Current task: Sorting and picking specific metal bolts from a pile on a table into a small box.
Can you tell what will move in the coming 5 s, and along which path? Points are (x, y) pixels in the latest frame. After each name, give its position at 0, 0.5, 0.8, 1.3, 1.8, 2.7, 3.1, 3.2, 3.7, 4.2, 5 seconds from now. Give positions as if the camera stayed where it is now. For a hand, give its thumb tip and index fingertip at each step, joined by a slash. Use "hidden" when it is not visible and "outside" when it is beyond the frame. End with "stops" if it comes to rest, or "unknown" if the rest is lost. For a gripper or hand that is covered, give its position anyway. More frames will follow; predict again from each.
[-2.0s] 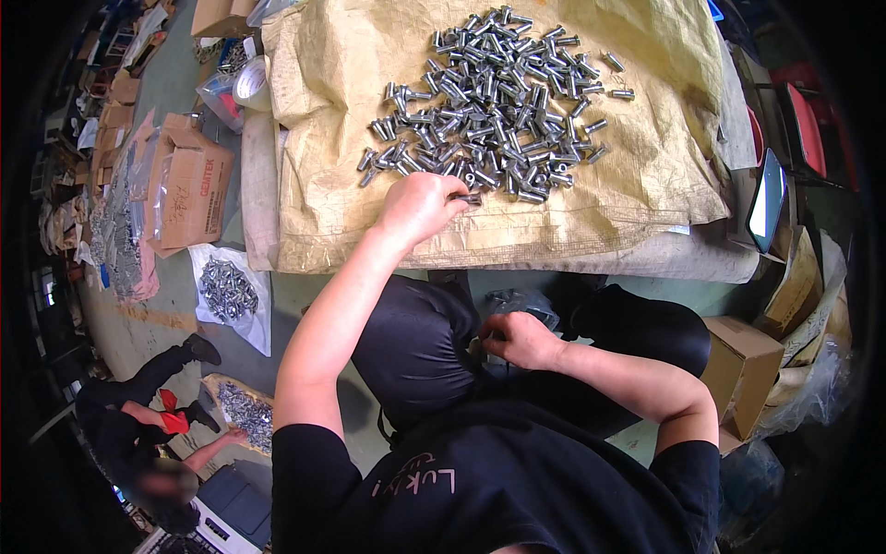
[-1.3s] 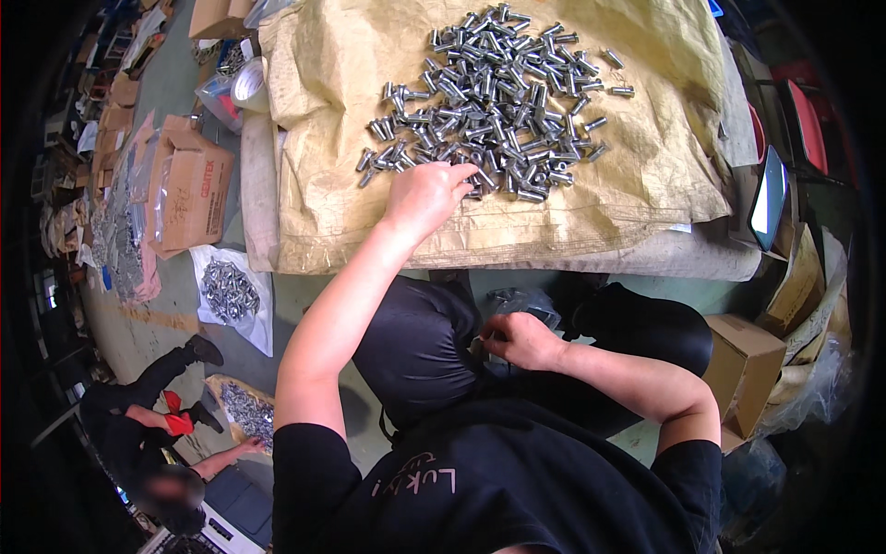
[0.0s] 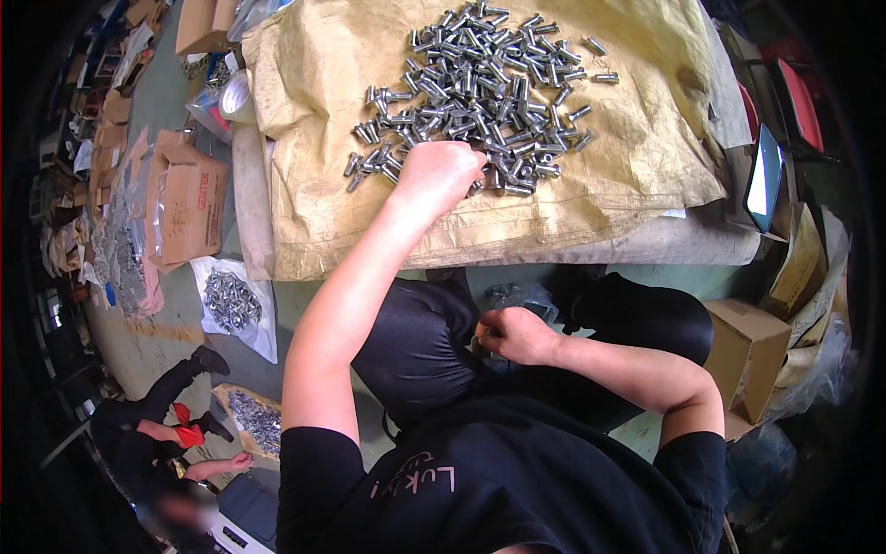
handful of steel bolts: hidden hidden (467, 172) hidden hidden (387, 148) (369, 143) (364, 145) hidden hidden hidden
left hand: (475, 175)/(478, 161) (481, 183)/(481, 173) (479, 170)/(479, 161) (475, 180)/(479, 169) (484, 186)/(476, 177) (356, 105)/(395, 126) (360, 109)/(374, 103) (368, 106)/(381, 101) (459, 97)/(453, 81) (452, 136)/(445, 131) (449, 76)/(456, 50)

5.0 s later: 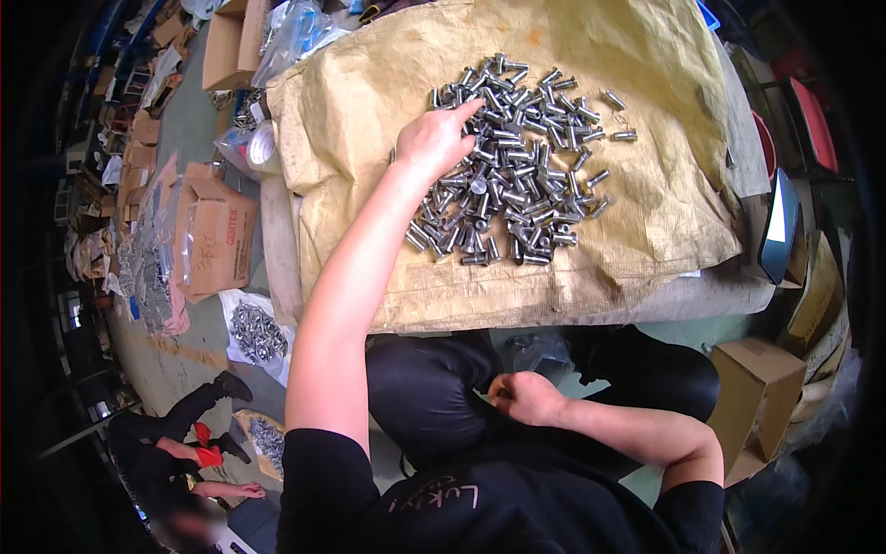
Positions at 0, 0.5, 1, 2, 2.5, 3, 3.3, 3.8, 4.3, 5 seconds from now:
left hand: (470, 138)/(478, 109) (423, 127)/(420, 102) (451, 115)/(454, 90) (498, 162)/(518, 144) (475, 110)/(481, 97) (535, 141)/(545, 128) (480, 148)/(491, 120) (543, 110)/(542, 99) (494, 118)/(493, 99) (422, 162)/(421, 142)

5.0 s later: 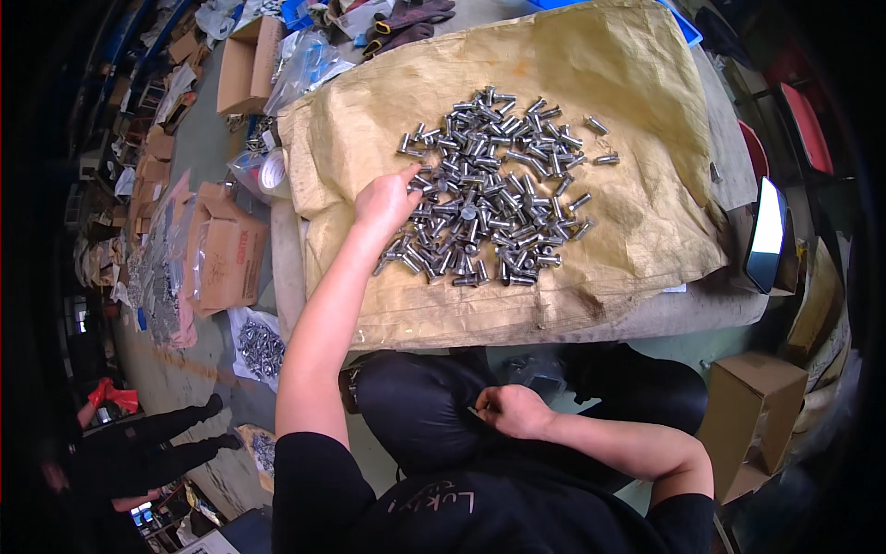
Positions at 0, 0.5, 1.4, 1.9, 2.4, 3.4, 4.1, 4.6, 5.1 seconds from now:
clear plastic bag: (532, 375) (529, 385) (532, 383) (526, 385) (519, 398) (519, 422) (513, 404) (510, 402) (530, 398)
handful of steel bolts: hidden hidden hidden (324, 216) (234, 312) (336, 389) (397, 410) hidden hidden
left hand: (417, 191)/(416, 172) (264, 141)/(253, 128) (416, 149)/(400, 145) (297, 195)/(316, 202) (206, 292)/(210, 274) (307, 373)/(320, 364) (383, 407)/(386, 401) (366, 411)/(364, 418) (422, 385)/(416, 380)
right hand: (484, 415)/(484, 410) (481, 410)/(482, 405) (485, 408)/(487, 401) (484, 406)/(483, 399) (487, 408)/(488, 402) (493, 406)/(493, 399) (512, 390)/(510, 385) (505, 385)/(504, 380) (515, 368)/(513, 366)

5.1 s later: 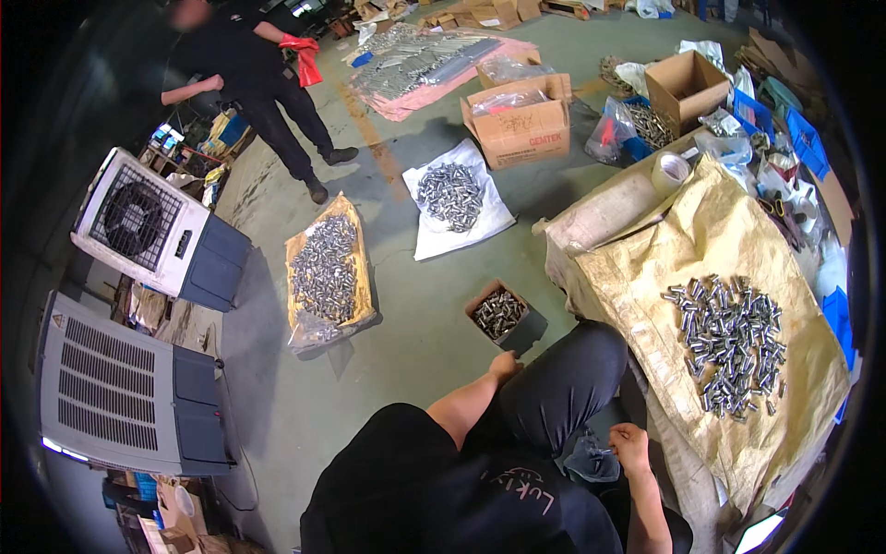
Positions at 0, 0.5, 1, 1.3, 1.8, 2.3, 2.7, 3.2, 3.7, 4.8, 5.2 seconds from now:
clear plastic bag: (591, 458) (593, 452) (591, 453) (588, 457) (594, 461) (602, 456) (615, 443) stops
left hand: (521, 363)/(517, 355) (488, 361)/(488, 352) (489, 359)/(490, 357) (491, 369)/(491, 361) (531, 267)/(524, 246) (672, 279)/(677, 270) (682, 283)/(679, 269) (682, 283)/(685, 271) (677, 287)/(679, 277) (688, 255)/(700, 270) (698, 255)/(697, 264)

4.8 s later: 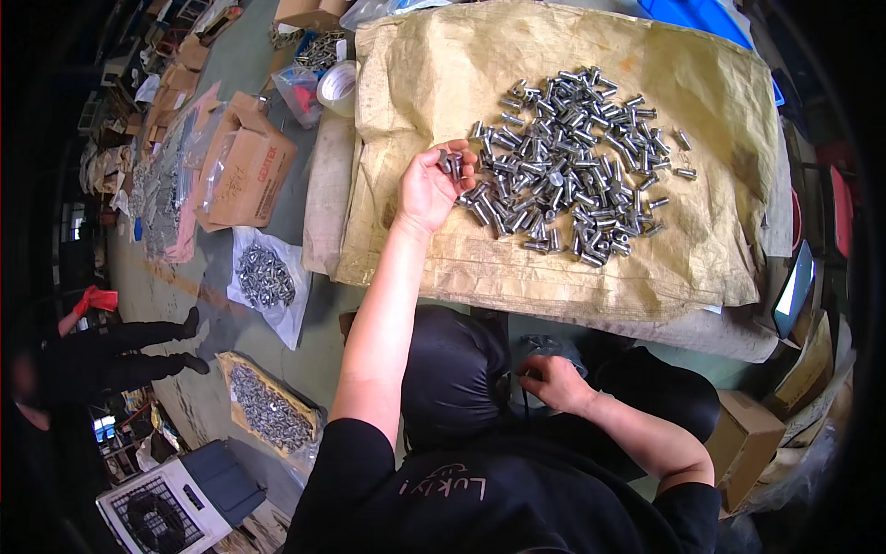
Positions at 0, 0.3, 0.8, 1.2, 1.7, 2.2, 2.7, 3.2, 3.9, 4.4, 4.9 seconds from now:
handful of steel bolts: (451, 165) (443, 163) (484, 135) (472, 142) (458, 152) hidden hidden hidden (437, 191) (440, 191) (424, 209)
left hand: (432, 147)/(462, 143) (445, 132)/(454, 140) (491, 139)/(489, 125) (456, 149)/(447, 133) (461, 156)/(451, 154) (472, 148)/(465, 140) (434, 183)/(428, 179) (450, 226)/(448, 218) (442, 196)/(436, 191) (446, 198)/(444, 199) (411, 185)/(426, 191)

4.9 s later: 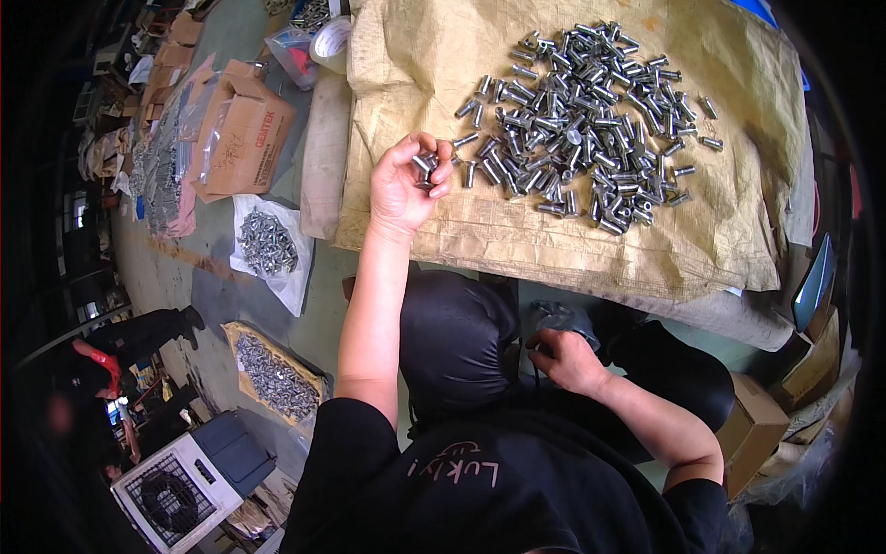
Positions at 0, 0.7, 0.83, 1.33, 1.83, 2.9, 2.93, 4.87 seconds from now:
handful of steel bolts: (425, 168) (464, 143) (470, 139) (401, 153) (418, 180) (440, 168) (439, 168) (458, 199)
left hand: (411, 142)/(428, 148) (496, 145)/(480, 141) (494, 143)/(482, 131) (361, 123)/(386, 143) (429, 140)/(426, 152) (455, 154)/(450, 155) (453, 154)/(449, 155) (484, 172)/(484, 170)

